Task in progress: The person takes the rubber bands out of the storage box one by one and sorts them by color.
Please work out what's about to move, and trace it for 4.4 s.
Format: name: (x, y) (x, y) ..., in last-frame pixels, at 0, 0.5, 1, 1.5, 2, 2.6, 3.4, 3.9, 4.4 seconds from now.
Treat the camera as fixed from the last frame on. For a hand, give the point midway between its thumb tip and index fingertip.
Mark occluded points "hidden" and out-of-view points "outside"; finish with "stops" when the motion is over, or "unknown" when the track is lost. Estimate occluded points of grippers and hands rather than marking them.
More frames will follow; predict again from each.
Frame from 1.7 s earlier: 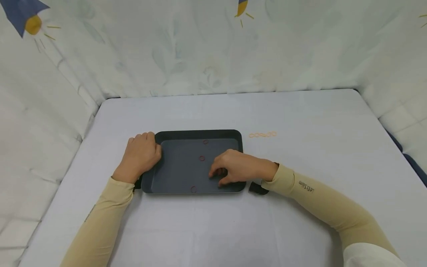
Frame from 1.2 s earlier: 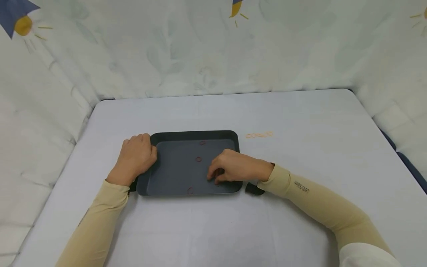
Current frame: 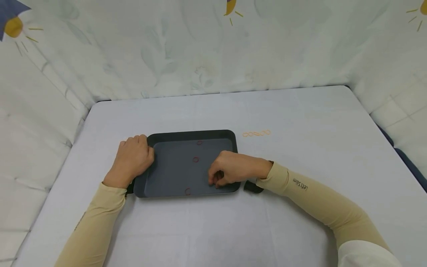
red rubber band: hidden (214, 185) (213, 183) (213, 180) (212, 175) (221, 162) (237, 154) (243, 148) (248, 142)
right hand: (207, 190) (206, 189) (206, 186) (205, 182) (205, 176) (214, 164) (230, 153) (237, 145) (242, 140)

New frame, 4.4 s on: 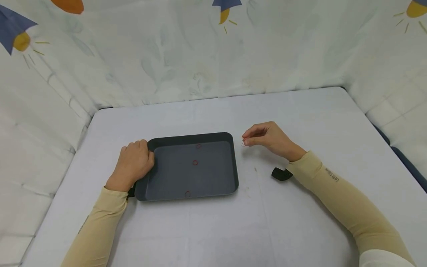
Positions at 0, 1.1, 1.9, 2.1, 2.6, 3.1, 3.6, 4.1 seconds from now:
right hand: (238, 142) (238, 143) (237, 144) (238, 143) (237, 139) (232, 138) (219, 143) (202, 146)

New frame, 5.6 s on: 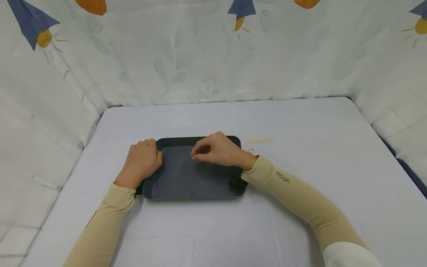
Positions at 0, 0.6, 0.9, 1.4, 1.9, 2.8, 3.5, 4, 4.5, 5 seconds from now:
right hand: (186, 160) (189, 164) (190, 168) (191, 172) (191, 173) (193, 169) (195, 169) (193, 172) (192, 173) (193, 168)

